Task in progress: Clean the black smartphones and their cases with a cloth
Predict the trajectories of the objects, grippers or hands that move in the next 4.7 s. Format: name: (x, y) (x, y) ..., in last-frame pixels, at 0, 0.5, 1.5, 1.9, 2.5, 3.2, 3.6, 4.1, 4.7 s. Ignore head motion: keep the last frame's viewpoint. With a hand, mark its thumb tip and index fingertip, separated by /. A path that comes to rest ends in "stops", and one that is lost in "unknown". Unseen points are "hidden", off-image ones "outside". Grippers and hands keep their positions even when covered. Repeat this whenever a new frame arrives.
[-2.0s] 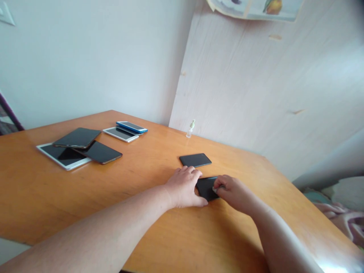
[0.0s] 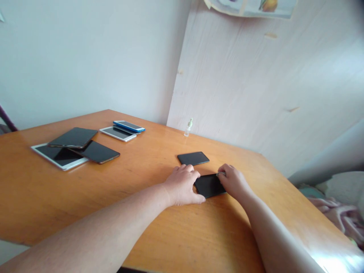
small white cleaning cloth: (218, 175) (215, 178) (208, 178) (223, 177) (214, 179) (209, 184) (215, 184) (215, 188) (203, 191)
right hand: (222, 175)/(220, 175) (215, 178)/(213, 178) (209, 179)/(208, 181) (224, 177)/(226, 181) (216, 182)/(218, 185) (213, 187)/(214, 189) (222, 189)/(218, 187) (222, 190)/(219, 191) (212, 194)/(209, 194)

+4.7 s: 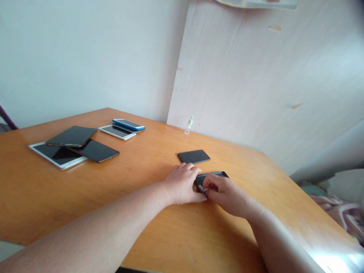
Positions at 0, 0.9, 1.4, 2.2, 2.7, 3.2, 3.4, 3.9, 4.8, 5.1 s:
black phone case: (212, 179) (211, 184) (212, 183) (204, 176) (207, 168) (223, 165) (225, 163) (222, 159) stops
small white cleaning cloth: (203, 190) (219, 175) (224, 175) (219, 180) (210, 202) (237, 189) (231, 194) (229, 189) (218, 176) (214, 172)
left hand: (204, 200)/(201, 177) (205, 200)/(200, 178) (204, 199)/(201, 176) (200, 181)/(197, 171) (201, 178)/(195, 170) (186, 166)/(182, 155) (186, 169)/(181, 153) (187, 168)/(181, 154) (192, 171)/(189, 155) (194, 171)/(191, 165)
right hand: (212, 192)/(209, 192) (225, 179)/(222, 179) (228, 177)/(225, 177) (223, 183)/(214, 180) (209, 184)/(202, 180) (240, 174)/(233, 164) (229, 179)/(223, 177) (231, 180)/(225, 176) (222, 169)/(217, 166) (216, 171)/(211, 165)

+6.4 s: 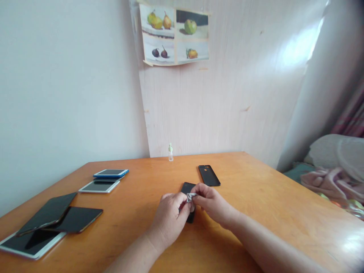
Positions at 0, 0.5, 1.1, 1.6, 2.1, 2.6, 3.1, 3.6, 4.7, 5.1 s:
black smartphone: (188, 202) (188, 202) (191, 202) (189, 205) (192, 205) stops
small white cleaning cloth: (191, 199) (186, 194) (200, 187) (201, 194) (203, 192) (206, 190) (200, 190) (201, 189) (195, 198) (203, 197)
left hand: (190, 204)/(189, 210) (187, 195)/(190, 207) (193, 222)/(190, 198) (191, 226)/(182, 204) (190, 224)/(185, 198) (191, 223)/(185, 194) (189, 219)/(180, 186) (190, 220)/(180, 187) (189, 220)/(184, 194) (189, 220)/(183, 193)
right hand: (194, 198)/(192, 197) (192, 201)/(184, 192) (204, 187)/(202, 188) (202, 193)/(202, 196) (204, 191)/(205, 195) (207, 188)/(206, 190) (201, 191)/(201, 193) (202, 191)/(201, 193) (200, 199)/(195, 201) (208, 198)/(203, 200)

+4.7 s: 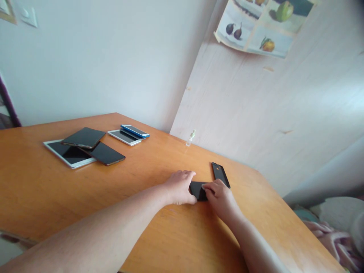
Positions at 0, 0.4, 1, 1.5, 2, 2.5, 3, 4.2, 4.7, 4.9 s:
small white cleaning cloth: (204, 187) (211, 189) (203, 196) (210, 196) (198, 194) (207, 187) (209, 187) (194, 185) (195, 187) (207, 183)
right hand: (209, 190)/(203, 189) (216, 192)/(210, 192) (211, 200)/(206, 201) (216, 198)/(213, 199) (207, 198)/(198, 198) (209, 192)/(207, 194) (213, 189)/(208, 187) (198, 194)/(188, 190) (201, 191)/(194, 190) (209, 185)/(205, 185)

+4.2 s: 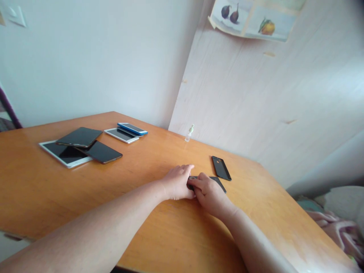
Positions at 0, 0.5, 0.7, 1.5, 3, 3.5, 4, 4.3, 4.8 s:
small white cleaning cloth: (193, 180) (194, 182) (206, 177) (208, 182) (190, 175) (194, 177) (218, 178) (211, 177) (198, 175)
left hand: (193, 194)/(194, 167) (194, 195)/(195, 169) (194, 196)/(195, 170) (194, 195)/(195, 170) (195, 175)/(193, 173) (197, 176)/(197, 174) (216, 180)/(218, 184) (218, 187)/(221, 192) (196, 177)/(198, 178)
right hand: (197, 188)/(187, 185) (200, 186)/(193, 185) (209, 179)/(205, 180) (214, 186)/(211, 185) (218, 187)/(218, 174) (219, 198)/(215, 176) (220, 196)/(214, 180) (219, 196)/(214, 175) (216, 197)/(212, 172)

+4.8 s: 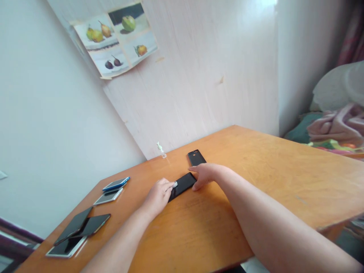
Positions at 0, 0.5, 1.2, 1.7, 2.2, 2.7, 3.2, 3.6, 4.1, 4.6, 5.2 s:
small white cleaning cloth: (175, 184) (158, 191) (165, 188) (168, 187) (173, 186) (176, 185) (184, 182) (184, 184) (183, 186) (181, 186) (184, 188)
left hand: (172, 188)/(177, 186) (157, 193)/(161, 193) (163, 191)/(168, 194) (166, 190)/(170, 193) (171, 190)/(175, 193) (174, 189)/(179, 190) (182, 185)/(186, 189) (189, 184)/(192, 188) (181, 189)/(185, 192) (178, 190)/(182, 193) (181, 194)/(187, 194)
right hand: (195, 191)/(189, 170) (191, 197)/(189, 180) stops

